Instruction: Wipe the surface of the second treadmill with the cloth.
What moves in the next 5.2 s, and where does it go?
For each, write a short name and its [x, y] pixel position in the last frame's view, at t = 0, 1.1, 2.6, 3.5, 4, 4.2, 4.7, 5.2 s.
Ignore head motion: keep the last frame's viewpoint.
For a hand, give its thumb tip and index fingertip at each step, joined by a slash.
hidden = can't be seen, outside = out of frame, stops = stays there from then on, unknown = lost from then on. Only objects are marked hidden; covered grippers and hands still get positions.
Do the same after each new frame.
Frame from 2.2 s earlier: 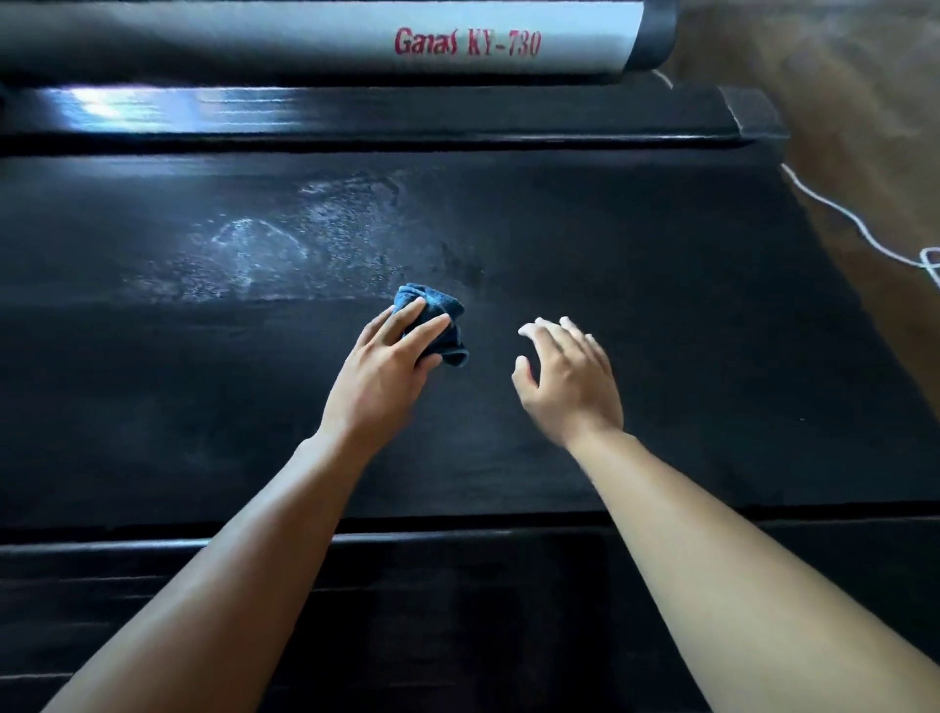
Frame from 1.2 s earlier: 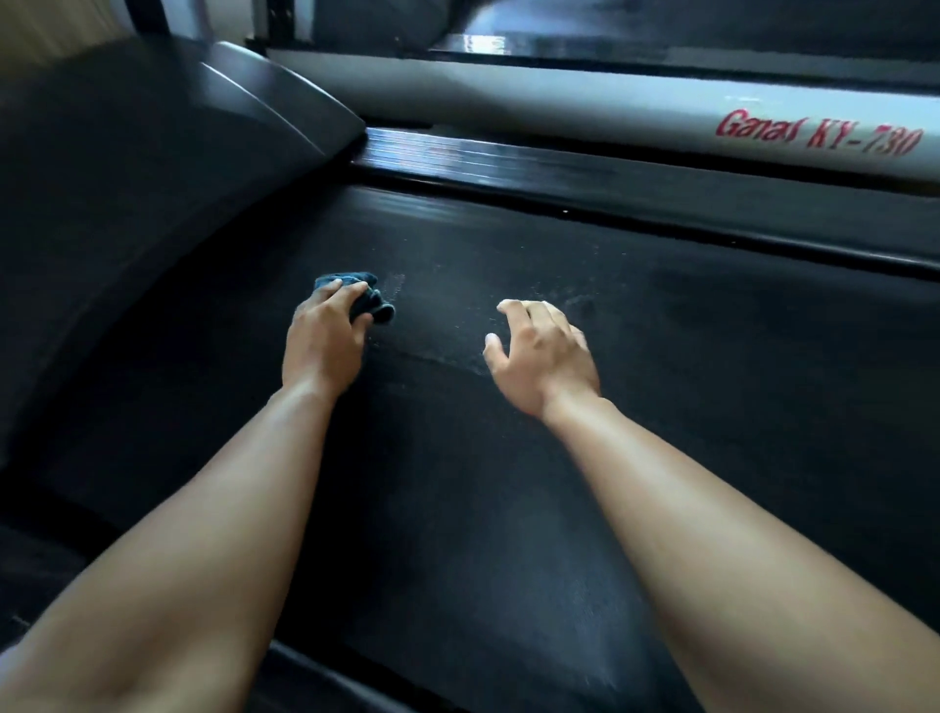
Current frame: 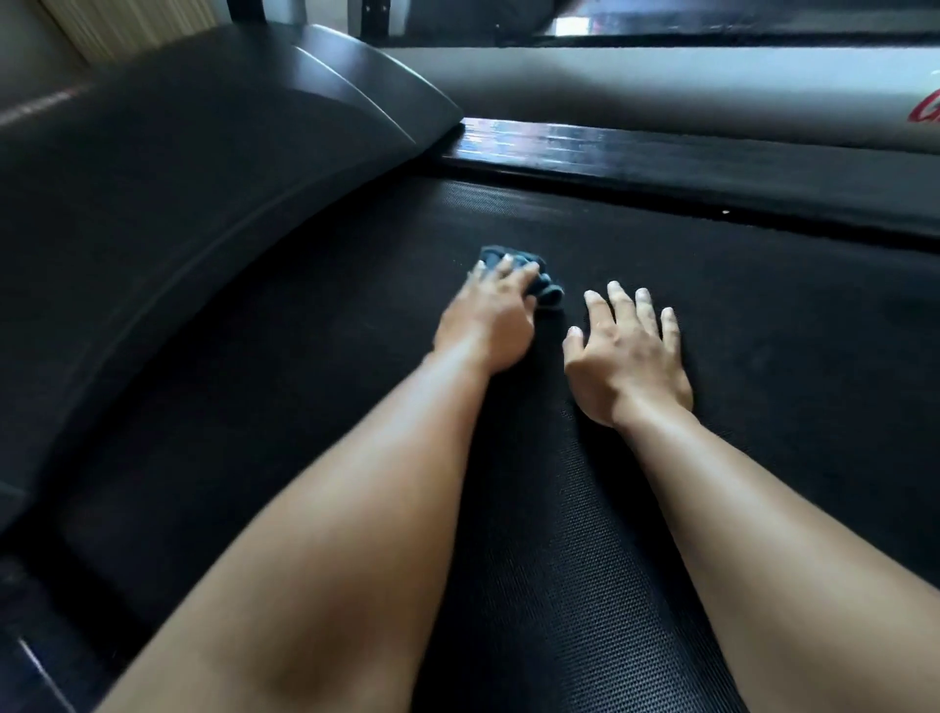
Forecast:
blue cloth: [519, 276] [514, 259] [545, 215] [518, 299] [300, 298] [397, 291] [414, 335] [688, 400]
left hand: [529, 295]/[528, 260] [521, 279]/[526, 244] [552, 231]/[556, 205] [527, 323]/[528, 280] [319, 306]/[306, 283] [415, 311]/[406, 281] [436, 357]/[421, 320] [709, 446]/[708, 385]
right hand: [577, 327]/[597, 290] [574, 326]/[592, 286] [575, 324]/[593, 284] [588, 324]/[599, 286] [589, 324]/[600, 285] [588, 325]/[599, 287] [647, 344]/[654, 300] [839, 458]/[863, 403]

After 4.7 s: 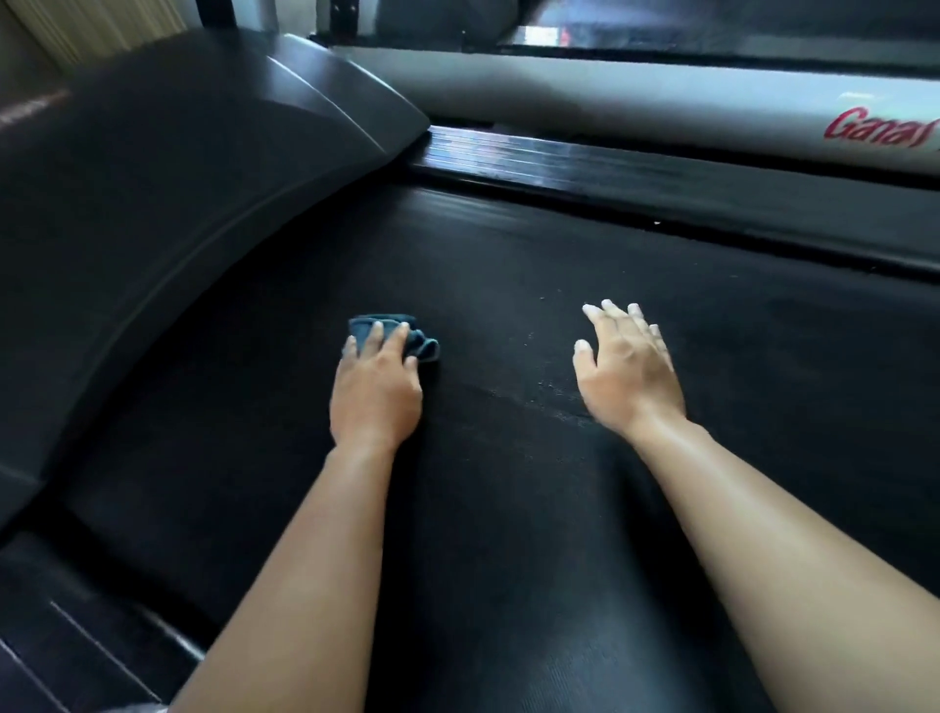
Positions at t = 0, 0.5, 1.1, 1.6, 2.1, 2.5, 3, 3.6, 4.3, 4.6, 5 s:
blue cloth: [389, 335] [614, 389] [556, 331] [478, 369] [630, 394] [486, 313] [600, 386] [616, 273] [517, 253] [654, 284] [531, 292]
left hand: [409, 354]/[395, 322] [628, 425]/[631, 376] [571, 357]/[568, 316] [496, 396]/[484, 354] [637, 434]/[644, 386] [505, 333]/[494, 301] [605, 422]/[613, 375] [626, 296]/[628, 266] [532, 272]/[523, 247] [658, 309]/[664, 275] [539, 317]/[540, 279]
right hand: [584, 342]/[592, 305] [725, 432]/[749, 389] [725, 427]/[746, 382] stops

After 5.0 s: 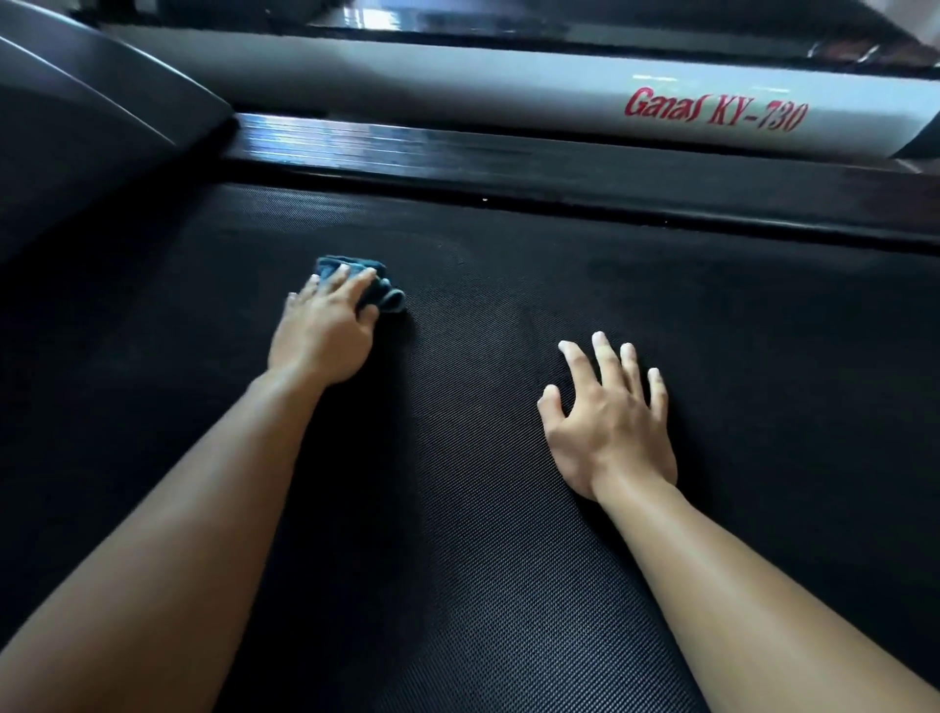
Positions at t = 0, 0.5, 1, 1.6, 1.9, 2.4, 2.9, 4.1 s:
blue cloth: [358, 282] [472, 239] [364, 242] [537, 261] [395, 255] [511, 294] [406, 282] [530, 384]
left hand: [371, 307]/[366, 267] [480, 264]/[482, 233] [379, 260]/[371, 227] [542, 285]/[552, 248] [408, 278]/[406, 241] [518, 319]/[523, 278] [424, 303]/[413, 265] [541, 424]/[539, 370]
right hand: [553, 385]/[567, 339] [552, 384]/[568, 336] [550, 384]/[566, 336] [552, 384]/[568, 336] [553, 384]/[569, 337] [554, 386]/[568, 337] [553, 387]/[568, 339] [700, 419]/[708, 372]

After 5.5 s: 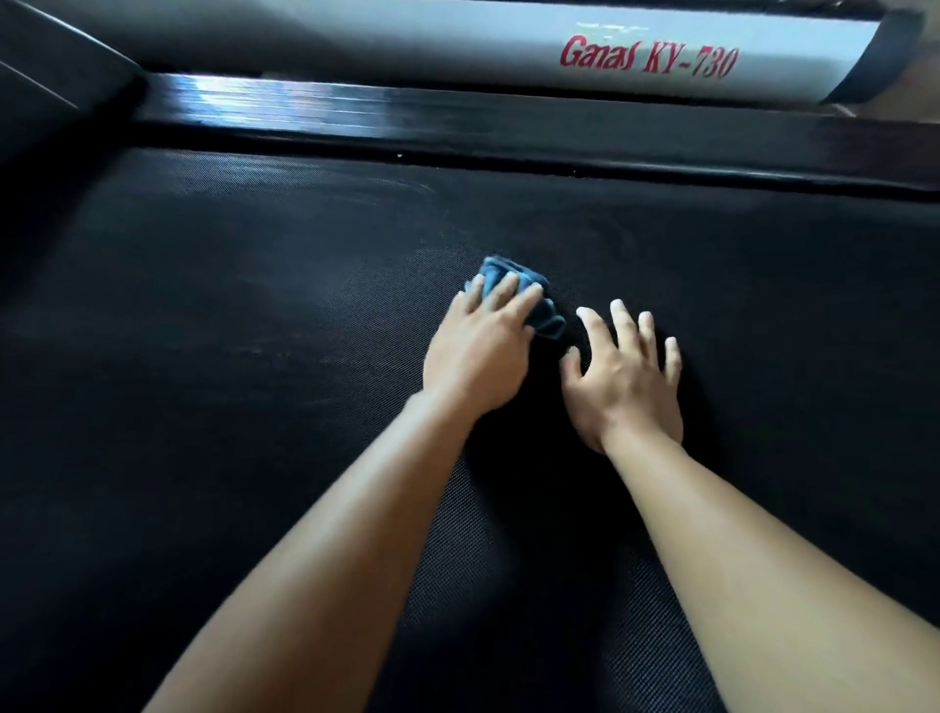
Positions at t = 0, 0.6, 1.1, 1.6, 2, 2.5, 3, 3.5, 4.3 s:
blue cloth: [517, 294] [386, 239] [398, 282] [460, 189] [445, 238] [433, 173] [463, 245] [422, 200] [438, 280]
left hand: [527, 326]/[533, 283] [404, 259]/[394, 226] [406, 308]/[405, 266] [473, 210]/[471, 181] [446, 265]/[456, 226] [448, 189]/[443, 164] [461, 271]/[472, 235] [431, 224]/[431, 191] [457, 306]/[446, 265]
right hand: [575, 351]/[585, 308] [574, 349]/[583, 310] [573, 350]/[583, 308] [574, 347]/[585, 306] [572, 347]/[585, 304] [572, 346]/[583, 303] [573, 347]/[586, 303] [573, 347]/[586, 303] [714, 369]/[719, 328]

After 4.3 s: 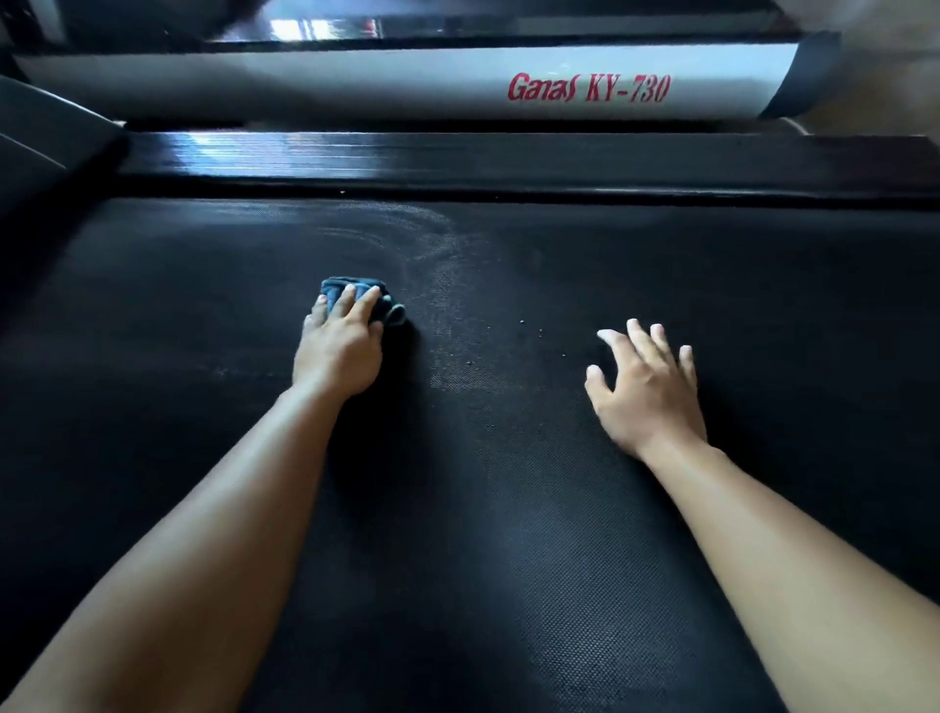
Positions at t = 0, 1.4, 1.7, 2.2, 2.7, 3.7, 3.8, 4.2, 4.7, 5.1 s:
blue cloth: [360, 300] [585, 345] [469, 328] [576, 347] [444, 272] [461, 237] [515, 236] [499, 294] [485, 218] [537, 277]
left hand: [376, 321]/[369, 286] [597, 375]/[601, 330] [479, 355]/[475, 314] [588, 380]/[593, 334] [460, 294]/[450, 262] [476, 254]/[467, 231] [528, 256]/[525, 229] [502, 320]/[507, 283] [502, 235]/[496, 214] [538, 300]/[548, 271]
right hand: [594, 367]/[603, 330] [665, 370]/[672, 337] stops

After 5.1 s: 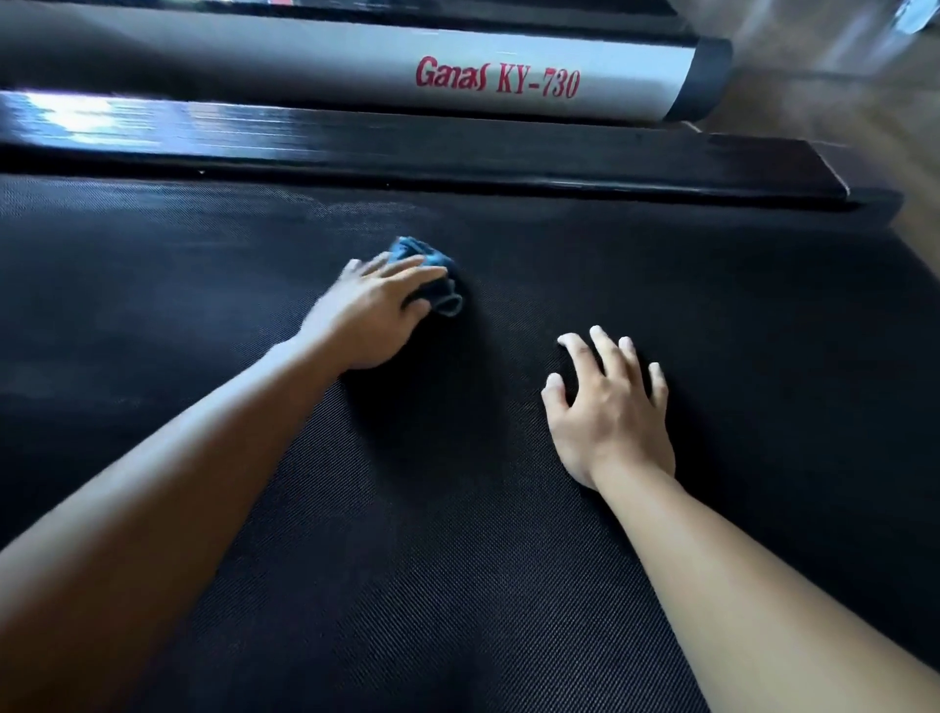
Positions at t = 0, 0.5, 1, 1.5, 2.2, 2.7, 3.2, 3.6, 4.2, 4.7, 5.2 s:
blue cloth: [423, 273] [349, 197] [408, 281] [431, 256] [349, 291] [361, 372] [452, 326] [329, 364] [625, 322] [488, 318] [608, 348]
left hand: [424, 300]/[436, 268] [368, 215]/[365, 196] [407, 313]/[418, 278] [437, 284]/[442, 251] [364, 320]/[361, 279] [368, 408]/[374, 359] [469, 361]/[471, 313] [347, 402]/[342, 351] [648, 358]/[644, 310] [506, 348]/[496, 305] [614, 383]/[619, 332]
right hand: [556, 377]/[565, 340] [553, 378]/[564, 337] [555, 376]/[564, 338] [558, 378]/[565, 338] [557, 378]/[565, 340] [555, 379]/[566, 340] [557, 376]/[566, 337] [580, 369]/[583, 333] [726, 369]/[716, 335] stops

